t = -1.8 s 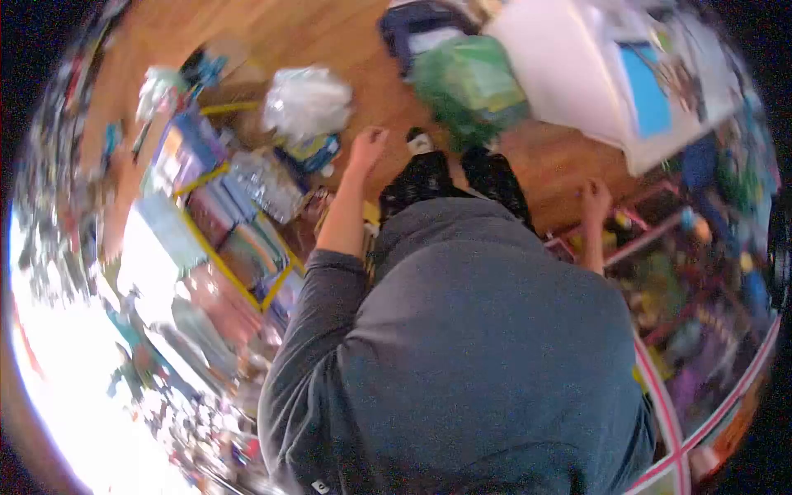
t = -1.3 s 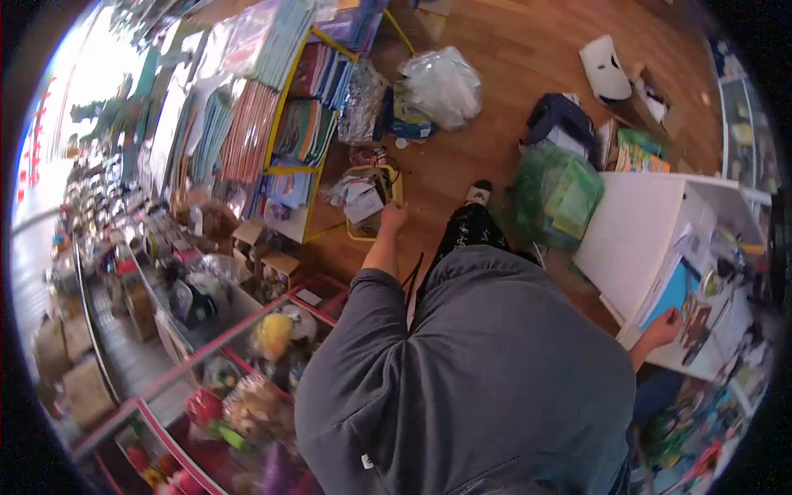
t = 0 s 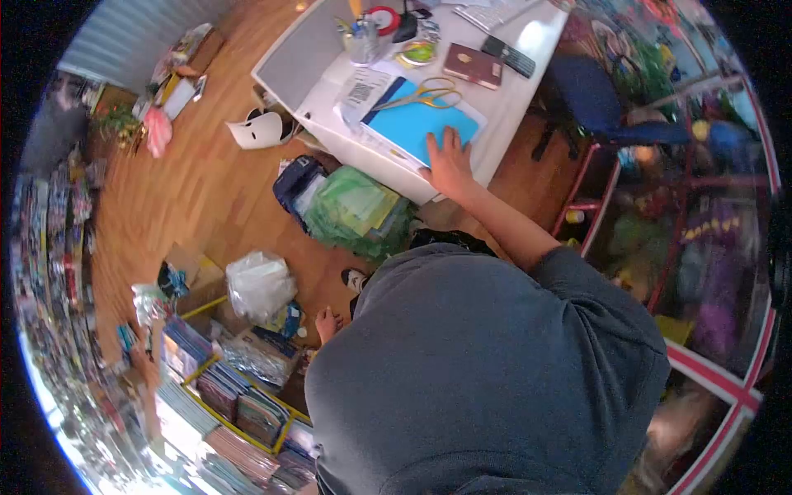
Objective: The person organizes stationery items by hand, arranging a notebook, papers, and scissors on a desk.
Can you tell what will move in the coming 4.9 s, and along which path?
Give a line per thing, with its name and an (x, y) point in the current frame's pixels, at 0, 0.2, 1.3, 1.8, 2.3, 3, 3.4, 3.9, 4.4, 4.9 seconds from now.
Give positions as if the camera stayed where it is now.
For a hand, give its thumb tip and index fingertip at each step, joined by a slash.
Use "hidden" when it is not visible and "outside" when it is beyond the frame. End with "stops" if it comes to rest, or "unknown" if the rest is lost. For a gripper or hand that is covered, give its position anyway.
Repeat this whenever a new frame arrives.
blue notebook: (421, 123) (421, 123) (419, 129) (419, 131) (442, 162) (433, 138) (424, 130) (417, 138) (410, 138) (410, 136)
yellow-handled scissors: (418, 97) (418, 97) (415, 95) (421, 92) (440, 126) (421, 104) (416, 97) (417, 102) (422, 99) (417, 93)
left hand: (329, 307)/(333, 310) (324, 292)/(328, 295) (404, 154)/(406, 155) (403, 149)/(407, 148) (420, 180)/(419, 181) (417, 153)/(423, 153) (415, 146)/(413, 149) (398, 148)/(406, 151) (401, 134)/(406, 152) (405, 128)/(412, 151)
right hand: (426, 167)/(433, 134) (428, 168)/(435, 136) (441, 112)/(458, 105) (444, 124)/(458, 112) (470, 161)/(482, 155) (459, 126)/(472, 121) (446, 121)/(457, 111) (435, 121)/(449, 108) (449, 114)/(452, 110) (440, 114)/(444, 108)

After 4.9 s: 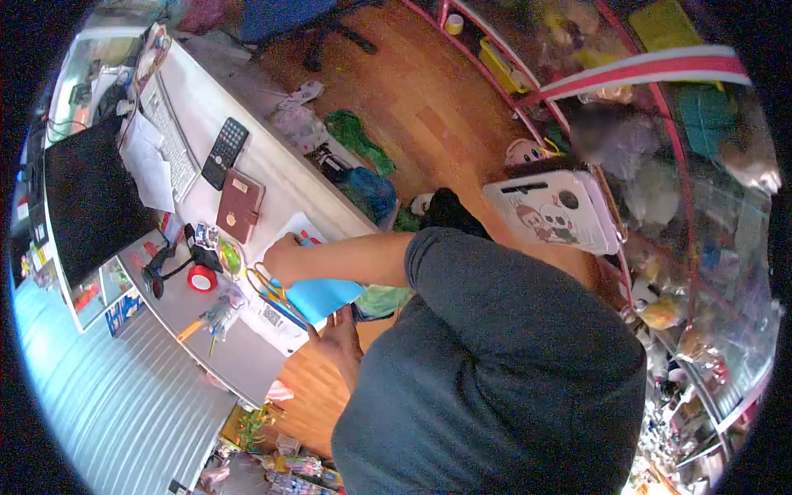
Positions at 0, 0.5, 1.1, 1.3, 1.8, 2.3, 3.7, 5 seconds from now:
blue notebook: (316, 290) (320, 290) (326, 275) (343, 265) (369, 236) (387, 199) (384, 189) (389, 194)
yellow-handled scissors: (272, 292) (276, 280) (296, 269) (312, 247) (333, 218) (351, 173) (353, 165) (356, 167)
calendar sheet numbered 17: hidden hidden (280, 348) (280, 348) (280, 348) (294, 335) (271, 321) (307, 317)
calendar sheet numbered 10: hidden hidden hidden hidden hidden hidden (314, 289) (332, 278)
left hand: (307, 322)/(329, 302) (306, 322)/(329, 306) (323, 330)/(328, 311) (335, 316)/(341, 298) (358, 294)/(365, 275) (367, 294)/(339, 289) (263, 348)/(264, 345) (352, 310)/(328, 307)
right hand: (293, 283)/(287, 268) (293, 287)/(292, 268) (313, 250)/(312, 232) (333, 226)/(341, 214) (356, 185)/(369, 179) (364, 168)/(374, 169) (368, 160)/(370, 160) (375, 161)/(376, 160)

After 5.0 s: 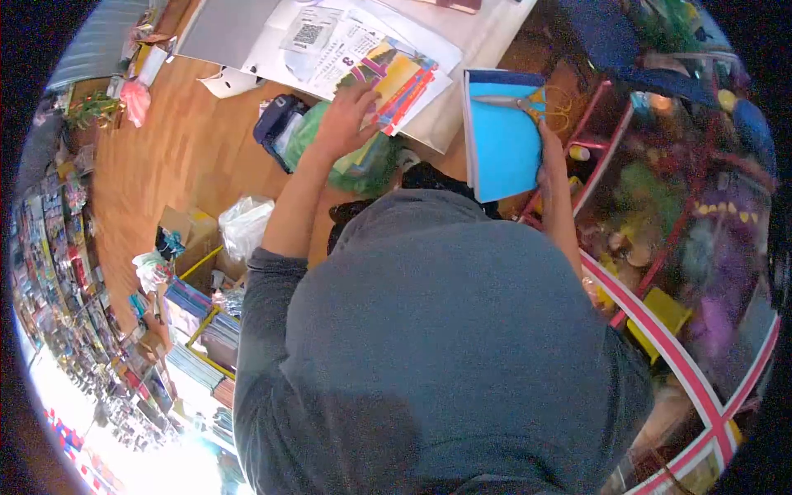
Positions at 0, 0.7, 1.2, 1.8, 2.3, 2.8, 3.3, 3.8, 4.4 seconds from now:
blue notebook: (505, 134) (502, 124) (499, 127) (505, 112) (502, 102) (488, 69) (546, 50) (422, 71) (420, 79)
yellow-handled scissors: (526, 104) (521, 95) (519, 97) (527, 86) (520, 72) (504, 33) (470, 33) (433, 35) (418, 52)
calendar sheet numbered 17: (369, 72) (368, 47) (369, 44) (356, 56) (373, 69) (364, 75) stops
left hand: (376, 122)/(381, 94) (347, 82)/(349, 86) (330, 77)/(340, 76) (340, 84)/(350, 84) (395, 109)/(394, 92) (454, 102)/(446, 57) (499, 137)/(468, 59) (384, 83)/(378, 68) (400, 92)/(383, 82)
right hand: (542, 121)/(530, 118) (536, 114)/(522, 115) (539, 113)/(522, 114) (536, 102)/(521, 103) (539, 93)/(527, 93) (508, 51)/(474, 56) (515, 52)/(487, 53) (460, 43)/(450, 40) (446, 52)/(445, 56)

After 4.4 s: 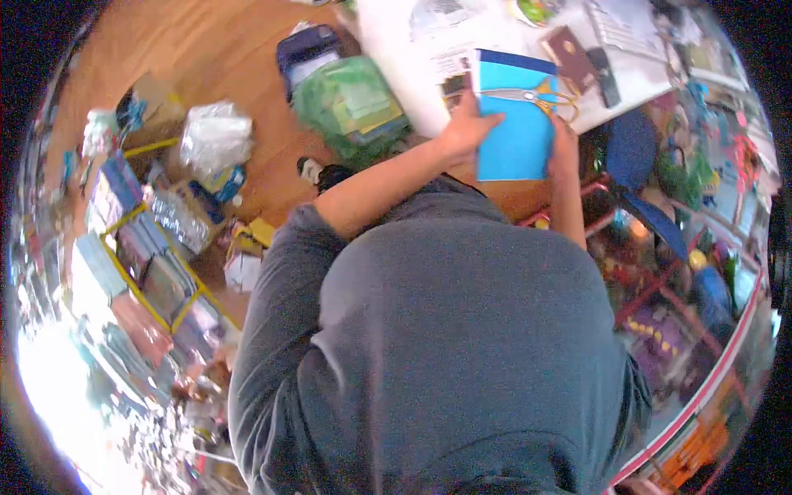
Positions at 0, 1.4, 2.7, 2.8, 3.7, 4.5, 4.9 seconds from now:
blue notebook: (516, 116) (530, 141) (491, 96) (490, 89) (484, 91) (495, 105) (488, 92)
yellow-handled scissors: (532, 97) (552, 123) (508, 69) (506, 65) (504, 65) hidden hidden
left hand: (500, 116)/(485, 94) (510, 158)/(509, 141) (452, 70)/(468, 76) (448, 68)/(465, 73) (442, 83)/(456, 85) (488, 108)/(493, 115) (490, 137)/(479, 138)
right hand: (551, 113)/(542, 112) (556, 135)/(542, 128) (508, 147)/(515, 112) (509, 141)/(512, 111) (533, 90)/(524, 91) (491, 86)/(495, 56) (494, 87)/(498, 56)

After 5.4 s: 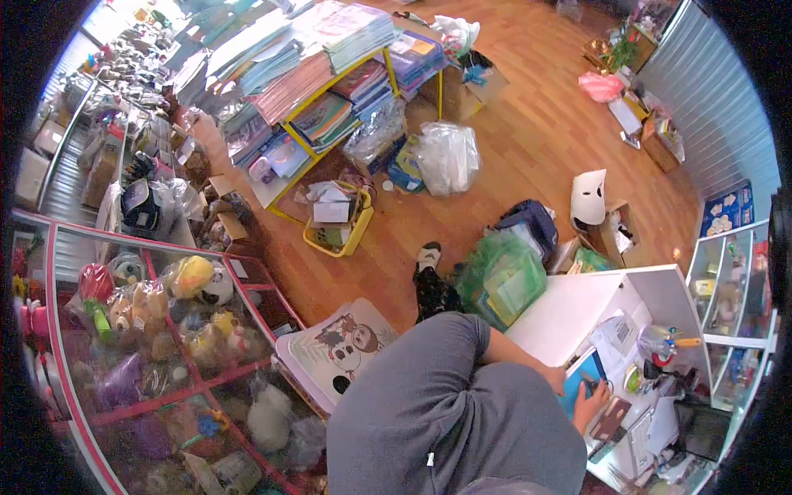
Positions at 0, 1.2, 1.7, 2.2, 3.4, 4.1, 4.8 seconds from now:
blue notebook: (583, 382) (574, 390) (571, 419) (567, 442) (540, 252) (546, 257) (540, 246)
yellow-handled scissors: hidden (581, 399) (578, 429) (548, 433) (521, 263) (527, 267) (519, 257)
calendar sheet numbered 17: (585, 370) (585, 370) (585, 370) (585, 370) (577, 373) (601, 402) (591, 413)
left hand: (558, 397)/(554, 389) (565, 397)/(573, 368) (564, 420)/(581, 402) (556, 438)/(569, 426) (526, 250)/(526, 248) (531, 252)/(537, 254) (523, 242)/(524, 244)
right hand: (584, 386)/(602, 379) (585, 399)/(591, 393) (578, 432)/(589, 429) (541, 442)/(555, 442) (547, 391)/(568, 388) (596, 434)/(598, 432) (583, 441)/(585, 440)

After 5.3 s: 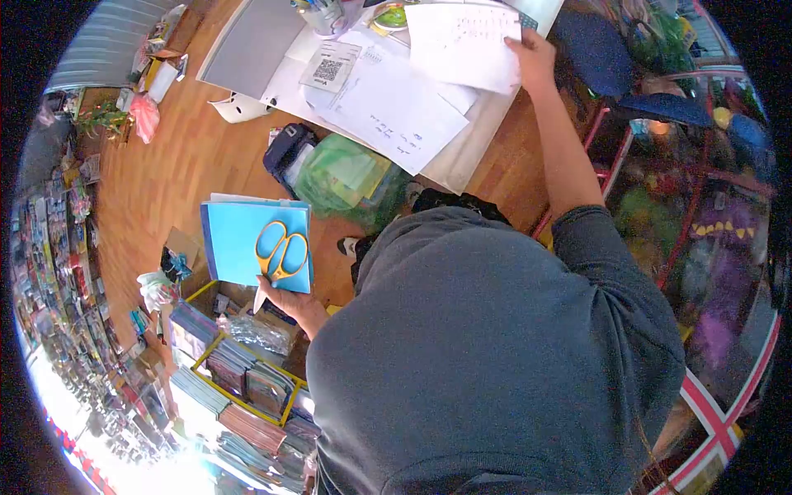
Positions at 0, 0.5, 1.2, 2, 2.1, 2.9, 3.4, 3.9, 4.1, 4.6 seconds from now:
calendar sheet numbered 17: (464, 45) (389, 119) (405, 114) (439, 71) (439, 73) (420, 94) (432, 43) (444, 67) (455, 44) (415, 104)
calendar sheet numbered 10: hidden (417, 94) (437, 94) hidden hidden hidden (409, 116) stops
right hand: (506, 42)/(508, 33) (412, 154)/(404, 148) (417, 158)/(416, 152) (456, 57)/(460, 47) (454, 62)/(457, 48) (431, 94)/(436, 88) (475, 34)/(467, 36) (472, 43)/(464, 45) (484, 31)/(479, 32) (413, 145)/(409, 123)

